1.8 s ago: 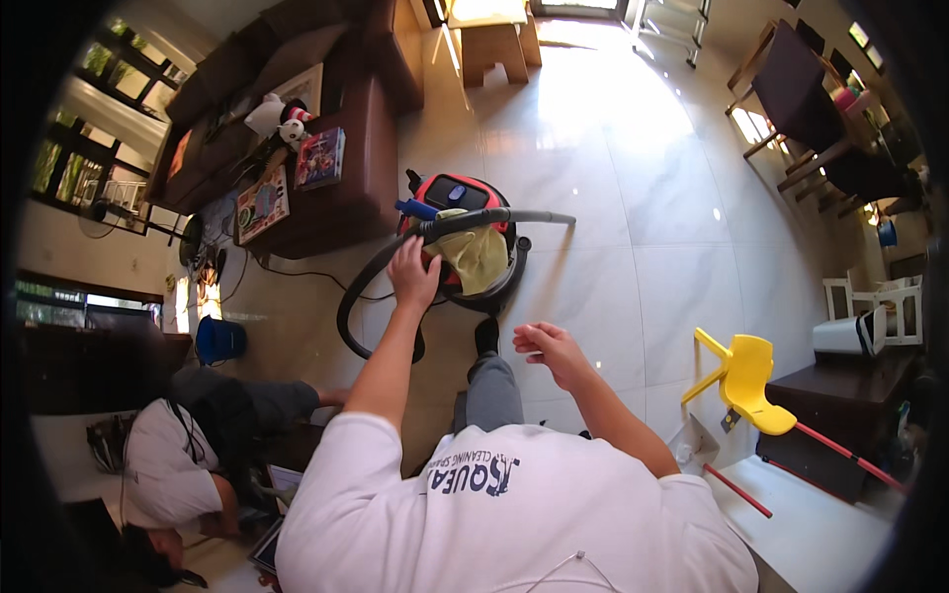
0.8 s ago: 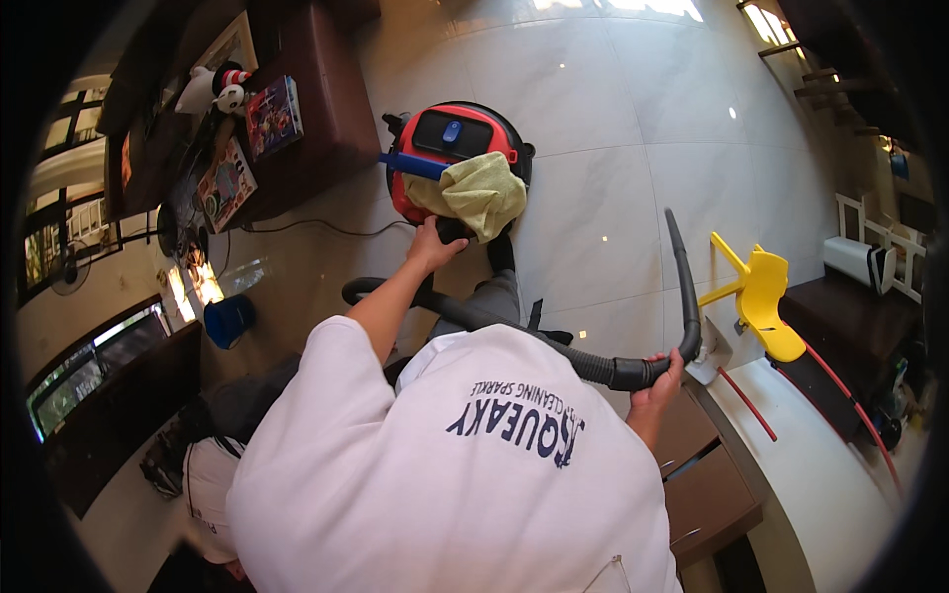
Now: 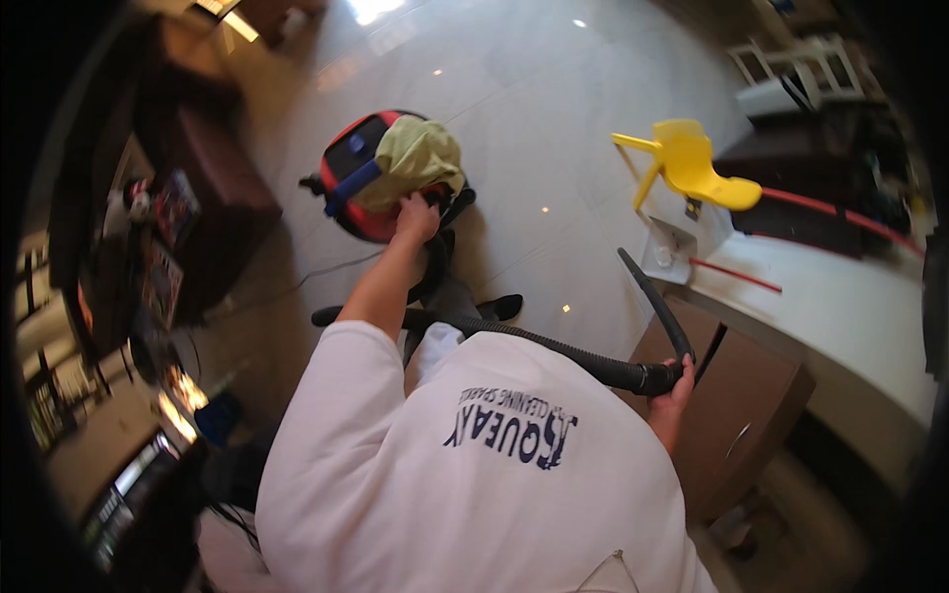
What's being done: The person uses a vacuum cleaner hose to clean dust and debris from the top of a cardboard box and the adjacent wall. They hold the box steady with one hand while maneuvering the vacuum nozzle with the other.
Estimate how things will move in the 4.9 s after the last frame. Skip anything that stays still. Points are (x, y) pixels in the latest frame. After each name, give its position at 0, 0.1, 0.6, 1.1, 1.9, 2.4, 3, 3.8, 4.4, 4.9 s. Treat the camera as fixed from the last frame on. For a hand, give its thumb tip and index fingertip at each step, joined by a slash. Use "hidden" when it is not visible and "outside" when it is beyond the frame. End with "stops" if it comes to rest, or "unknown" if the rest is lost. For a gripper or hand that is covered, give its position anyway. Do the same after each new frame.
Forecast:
red and black canister vacuum cleaner: (389, 173) (412, 184) (437, 176) (486, 170) (484, 182) (492, 183) (506, 211) (545, 227) (603, 287) (603, 287)
black vacuum hose with crevice nozzle: (641, 378) (629, 397) (581, 453) (368, 280) (337, 243) (343, 446) (303, 506) outside outside (735, 561)
left hand: (436, 205)/(416, 197) (460, 213)/(440, 202) (470, 235)/(464, 212) (493, 244)/(485, 214) (470, 269)/(477, 236) (412, 282)/(454, 246) (477, 218)/(505, 197) (507, 185)/(552, 169) (526, 253)/(544, 236) (478, 229)/(463, 208)
right hand: (689, 354)/(677, 359) (678, 379)/(670, 383) (635, 450)/(627, 452) (671, 374)/(665, 381) (646, 386)/(632, 395) (439, 499)/(435, 493) (391, 538)/(386, 532) outside outside (805, 561)/(803, 546)

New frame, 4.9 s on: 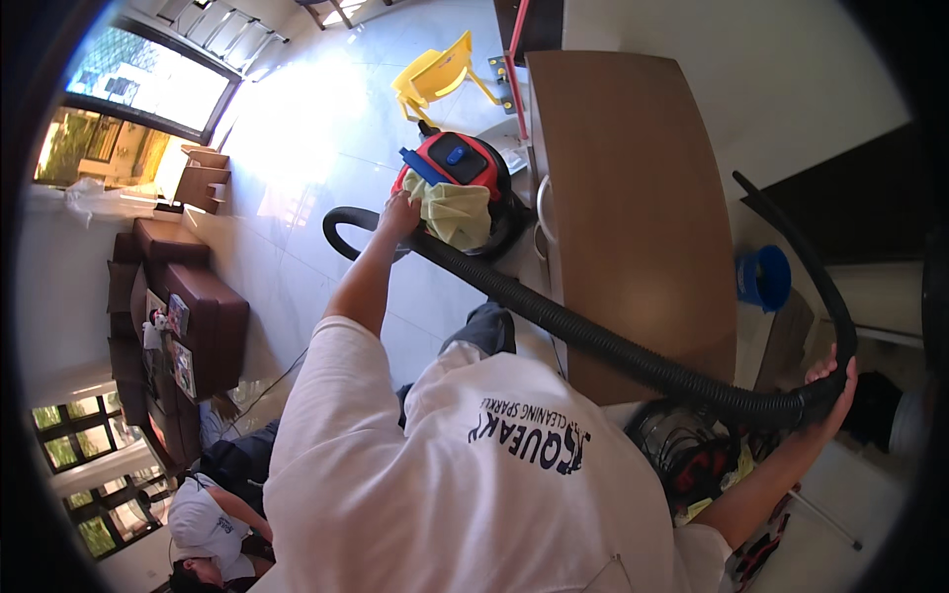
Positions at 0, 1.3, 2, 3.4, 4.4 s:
black vacuum hose with crevice nozzle: (778, 411) (766, 369) (798, 352) (754, 347) (757, 307)
small red scrap: hidden (702, 223) (702, 223) (702, 223) (700, 200)
left hand: (419, 199)/(410, 194) (517, 359)/(456, 322) (551, 296)/(525, 302) unknown
right hand: (849, 359)/(833, 343) (786, 314)/(779, 318) (792, 308)/(786, 313) (776, 318)/(772, 319) (777, 278)/(772, 282)

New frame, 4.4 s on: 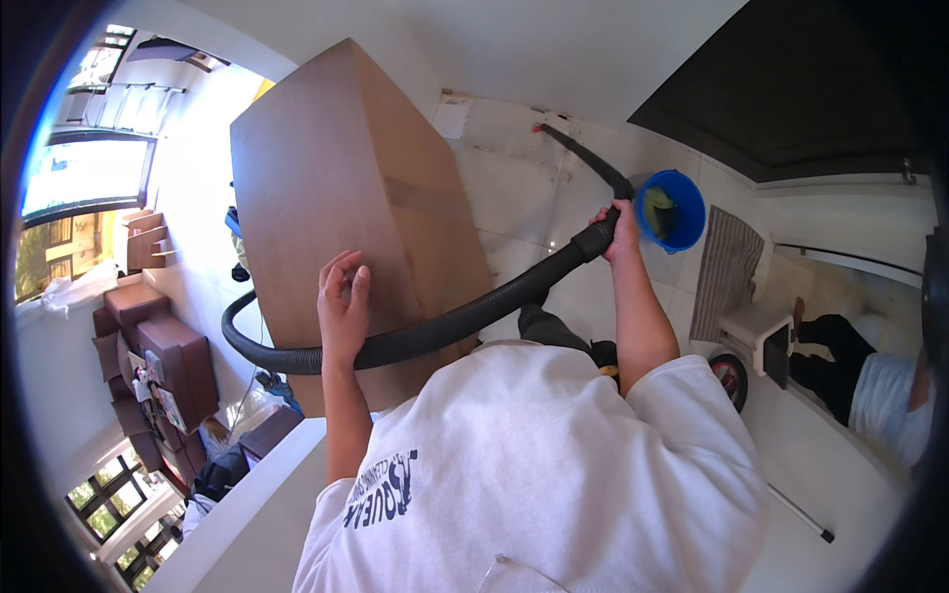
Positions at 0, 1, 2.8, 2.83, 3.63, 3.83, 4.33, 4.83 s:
black vacuum hose with crevice nozzle: (590, 242) (615, 298) (654, 310) (664, 318) (649, 134) (653, 141) (684, 257) (666, 326)
small red scrap: (537, 129) (526, 164) (460, 134) (450, 106) outside outside outside (418, 66)
left hand: (364, 269)/(361, 257) (377, 268)/(367, 253) (420, 236)/(409, 219) (429, 222)/(418, 206) outside unknown
right hand: (615, 199)/(610, 205) (638, 248)/(635, 255) (669, 237)/(649, 229) (680, 243)/(659, 229) (731, 369)/(706, 359) (727, 380)/(704, 356) (714, 390)/(697, 347) (687, 270)/(662, 245)

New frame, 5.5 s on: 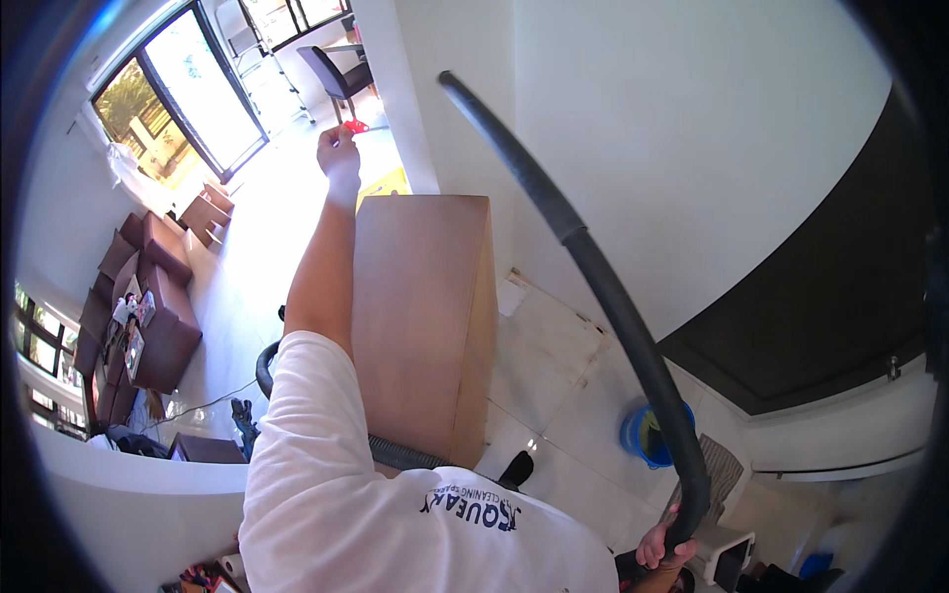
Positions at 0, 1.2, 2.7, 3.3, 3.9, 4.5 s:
black vacuum hose with crevice nozzle: (660, 393) (597, 396) (624, 501) (563, 459) (566, 452) (532, 457)
small red scrap: (356, 127) (266, 119) (458, 267) (472, 273) stops
left hand: (344, 127)/(346, 131) (256, 118)/(258, 116) (448, 262)/(447, 265) (469, 272)/(465, 275) stops
right hand: (683, 547)/(675, 501) (677, 546)/(659, 501) (640, 449)/(634, 439) (550, 402)/(555, 399) (547, 393)/(554, 387) (525, 389)/(541, 381)

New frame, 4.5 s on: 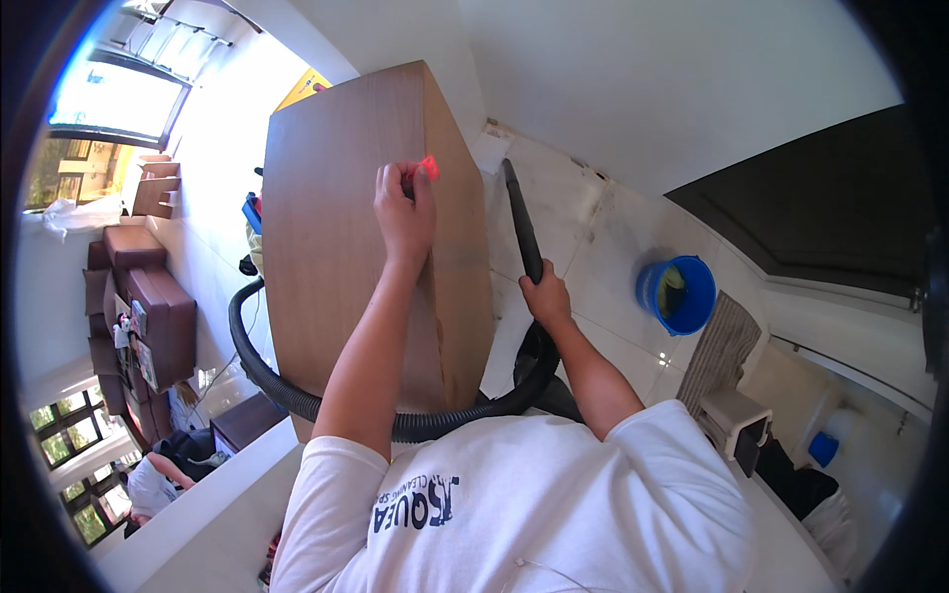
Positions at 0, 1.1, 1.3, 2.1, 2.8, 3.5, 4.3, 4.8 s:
black vacuum hose with crevice nozzle: (546, 356) (531, 305) (538, 307) (583, 322) (567, 313) (591, 345) (575, 329) (607, 359)
right hand: (526, 278)/(543, 263) (541, 228)/(545, 233) (550, 231)/(554, 237) (578, 246)/(581, 247) (559, 242)/(567, 243) (567, 278)/(571, 274) (552, 255)/(555, 255) (572, 287)/(575, 287)

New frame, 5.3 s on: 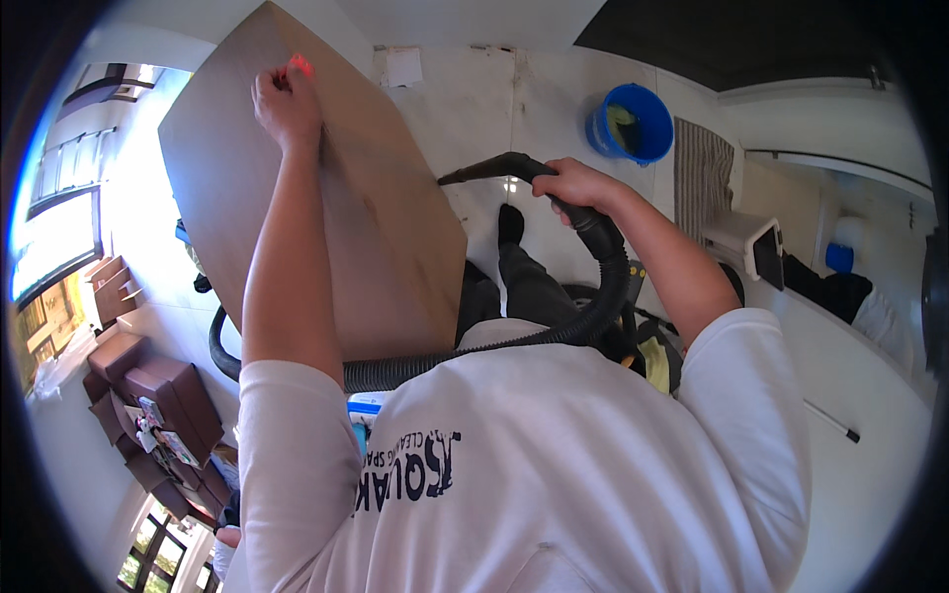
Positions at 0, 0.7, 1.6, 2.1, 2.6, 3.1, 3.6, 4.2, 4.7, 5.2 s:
black vacuum hose with crevice nozzle: (608, 252) (627, 324) (561, 196) (611, 225) (627, 252) (608, 230) (600, 224) (647, 239) (650, 250) (645, 260)
small red scrap: (301, 67) (301, 59) (270, 94) (278, 83) (280, 78) stops
left hand: (296, 64)/(289, 75) (296, 59)/(291, 64) (261, 98)/(258, 110) (269, 85)/(264, 97) (276, 81)/(270, 93) (278, 80)/(274, 92) unknown
right hand: (536, 190)/(541, 192) (563, 266)/(567, 264) (498, 139)/(504, 145) (541, 176)/(549, 179) (577, 200)/(581, 205) (557, 171)/(563, 175) (542, 171)/(546, 172) (596, 175)/(602, 181) (610, 185)/(615, 191) (627, 191)/(629, 198)

